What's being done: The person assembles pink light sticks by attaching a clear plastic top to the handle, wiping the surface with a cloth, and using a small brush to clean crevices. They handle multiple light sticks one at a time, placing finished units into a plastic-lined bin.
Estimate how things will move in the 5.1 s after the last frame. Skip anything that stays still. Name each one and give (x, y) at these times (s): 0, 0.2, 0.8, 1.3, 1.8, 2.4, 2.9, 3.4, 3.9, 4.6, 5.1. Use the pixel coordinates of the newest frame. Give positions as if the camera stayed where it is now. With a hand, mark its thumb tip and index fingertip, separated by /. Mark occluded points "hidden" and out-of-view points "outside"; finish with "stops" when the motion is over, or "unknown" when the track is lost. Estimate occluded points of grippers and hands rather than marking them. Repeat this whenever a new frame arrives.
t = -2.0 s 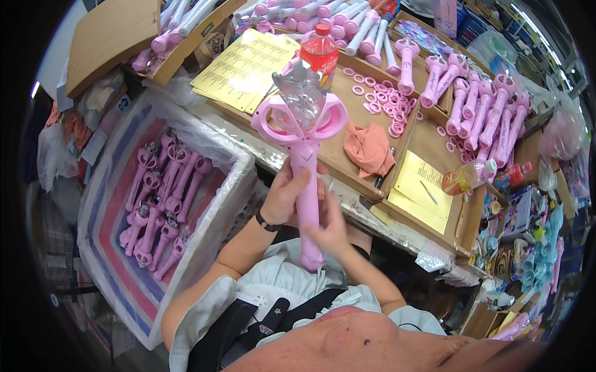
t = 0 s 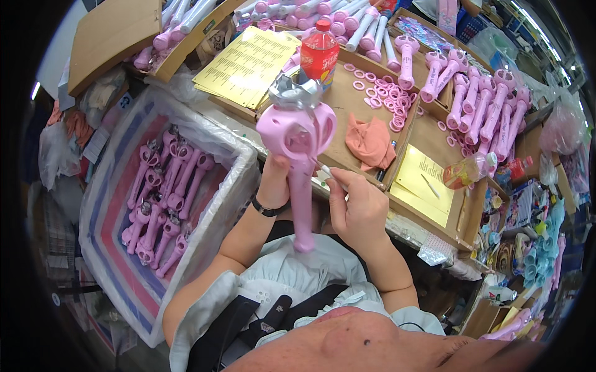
pink light stick with silver crown: (299, 163) (296, 159) (295, 163) (271, 164) (293, 151) (290, 156) (281, 160) (296, 160) (299, 159) (319, 168) (294, 161)
small white-handled tool: (327, 171) (333, 177) (324, 174) (307, 197) hidden hidden hidden hidden hidden hidden hidden
left hand: (271, 159)/(305, 139) (292, 175)/(282, 135) (292, 176)/(281, 139) (251, 158)/(281, 153) (291, 159)/(303, 144) (264, 141)/(296, 131) (240, 147)/(289, 127) (283, 133)/(256, 111) (277, 133)/(257, 109) (297, 138)/(285, 110) (249, 134)/(299, 131)
right hand: (331, 187)/(337, 175) (333, 184)/(336, 176) (327, 187)/(328, 174) (302, 226)/(308, 200) (298, 238)/(306, 222) (297, 243)/(306, 227) (303, 243)/(311, 225) (314, 233)/(323, 210) (314, 237)/(320, 214) (359, 251)/(336, 248) (316, 240)/(309, 229)

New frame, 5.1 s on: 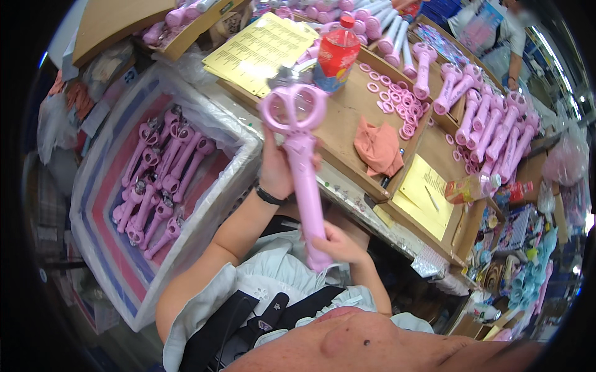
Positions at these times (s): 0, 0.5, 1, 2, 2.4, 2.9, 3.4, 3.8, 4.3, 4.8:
pink light stick with silver crown: (301, 158) (267, 153) (279, 157) (282, 157) (278, 157) (275, 155) (240, 166) (295, 183) (296, 186) (302, 183)
clear printed label sticker: hidden hidden hidden hidden hidden (426, 189) (395, 198) (344, 211) (372, 202) (358, 196)
left hand: (257, 124)/(311, 127) (234, 125)/(277, 127) (247, 125)/(288, 131) (250, 127)/(292, 131) (247, 127)/(289, 132) (252, 141)/(287, 140) (214, 182)/(233, 128) (308, 201)/(301, 164) (303, 204)/(295, 164) (296, 193)/(292, 162)
right hand: (315, 241)/(308, 228) (398, 156)/(400, 149) (423, 179)/(432, 167) (427, 174)/(431, 169) (425, 180)/(431, 174) (424, 198)/(432, 197) (447, 218)/(458, 221) (361, 212)/(366, 206) (380, 204)/(390, 202) (373, 199)/(381, 200)

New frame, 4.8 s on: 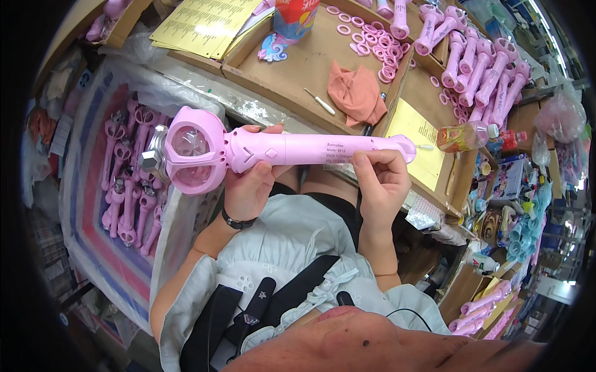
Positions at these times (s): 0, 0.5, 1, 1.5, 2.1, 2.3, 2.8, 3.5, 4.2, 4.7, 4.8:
pink light stick with silver crown: (270, 149) (269, 150) (269, 151) (263, 166) (291, 63) (313, 56) (317, 73) (294, 100) (277, 96) (428, 13) (432, 20)
clear printed label sticker: (338, 154) (338, 152) (337, 153) (335, 151) (310, 130) (312, 132) (318, 138) hidden hidden hidden hidden
left hand: (265, 162)/(256, 125) (266, 163)/(257, 126) (266, 164)/(256, 125) (277, 186)/(253, 135) (278, 87)/(279, 63) (308, 101)/(295, 74) (300, 113)/(312, 106) (285, 140)/(285, 120) (212, 66)/(258, 48) (279, 136)/(283, 117) (261, 156)/(264, 141)
right hand: (356, 156)/(366, 157) (356, 154)/(364, 154) (354, 156)/(362, 155) (335, 155)/(364, 143) (304, 176)/(319, 149) (294, 168)/(314, 145) (297, 193)/(301, 166) (271, 207)/(277, 189) (276, 188)/(284, 166) (418, 30)/(422, 33) (422, 28)/(426, 33)

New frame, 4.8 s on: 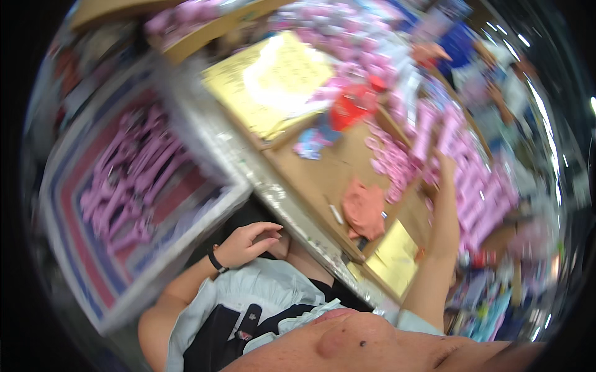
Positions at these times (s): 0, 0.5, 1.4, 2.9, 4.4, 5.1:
pink light stick with silver crown: (445, 138) (420, 132) (435, 141) stops
pink light stick with silver crown: (132, 237) (132, 237) (147, 242) (292, 276) (249, 212) (284, 236)
orange cloth: (363, 209) (363, 209) (363, 209) (315, 236) (292, 276) (356, 253)
left hand: (275, 241)/(280, 228) (154, 207)/(154, 206) (156, 246)/(148, 234) (244, 237)/(295, 228) (212, 181)/(262, 180) (284, 204)/(294, 201)
right hand: (435, 151)/(436, 155) (386, 144)/(395, 129) (176, 235)/(188, 235) (280, 255)/(299, 236) (281, 287)/(290, 258) (337, 262)/(343, 241)

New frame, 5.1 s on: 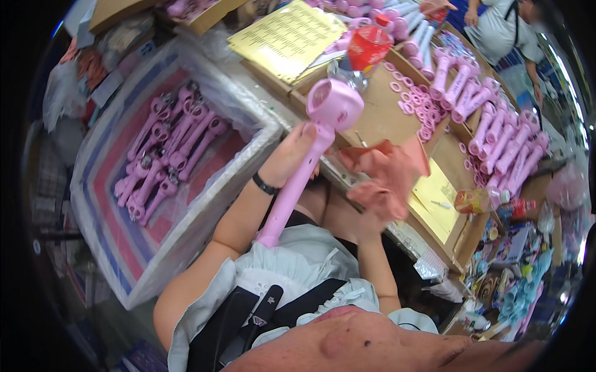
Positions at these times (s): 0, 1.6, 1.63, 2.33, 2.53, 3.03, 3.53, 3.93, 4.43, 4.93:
pink light stick with silver crown: (312, 153) (326, 189) (327, 189) (325, 192) (326, 189) (327, 195) (321, 201) (330, 196) (327, 202) (310, 184)
orange cloth: (389, 175) (380, 176) (379, 176) (365, 189) (358, 198) (377, 193) (381, 200) (384, 195) (383, 198) (381, 136)
left hand: (312, 129)/(323, 133) (327, 194)/(347, 185) (321, 188)/(349, 191) (330, 176)/(342, 164) (326, 179)/(331, 156) (334, 209)/(325, 157) (318, 182)/(349, 187) (339, 203)/(331, 150) (323, 192)/(338, 159) (307, 226)/(319, 148)
right hand: (371, 187)/(375, 166) (371, 154)/(371, 138) (371, 153)/(370, 138) (374, 165)/(383, 153) (331, 180)/(383, 151) (376, 166)/(374, 147) (378, 178)/(385, 154) (383, 177)/(374, 142) (370, 186)/(377, 164) (384, 142)/(414, 111)

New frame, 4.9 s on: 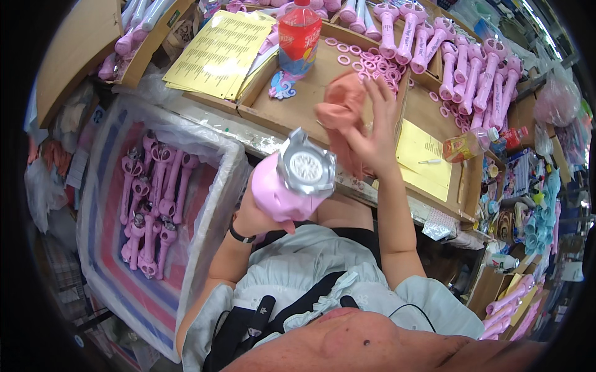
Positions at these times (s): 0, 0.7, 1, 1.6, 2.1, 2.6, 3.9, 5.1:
pink light stick with silver crown: (284, 195) (298, 212) (301, 210) (252, 147) (272, 154) (280, 154) (251, 167) (273, 165)
orange cloth: (343, 116) (328, 132) stops
left hand: (296, 237)/(280, 156) (278, 189)/(301, 179) (296, 195)/(304, 174) (259, 152)/(261, 127) (282, 164)/(282, 143) (296, 172)/(284, 144) (201, 152)/(268, 127) (229, 138)/(289, 129)
right hand: (344, 125)/(365, 83) (354, 193)/(328, 195) (354, 183)/(332, 187) (295, 227)/(300, 201) (301, 232)/(308, 208) (303, 235)/(312, 212) (424, 160)/(427, 158) (329, 142)/(334, 104)

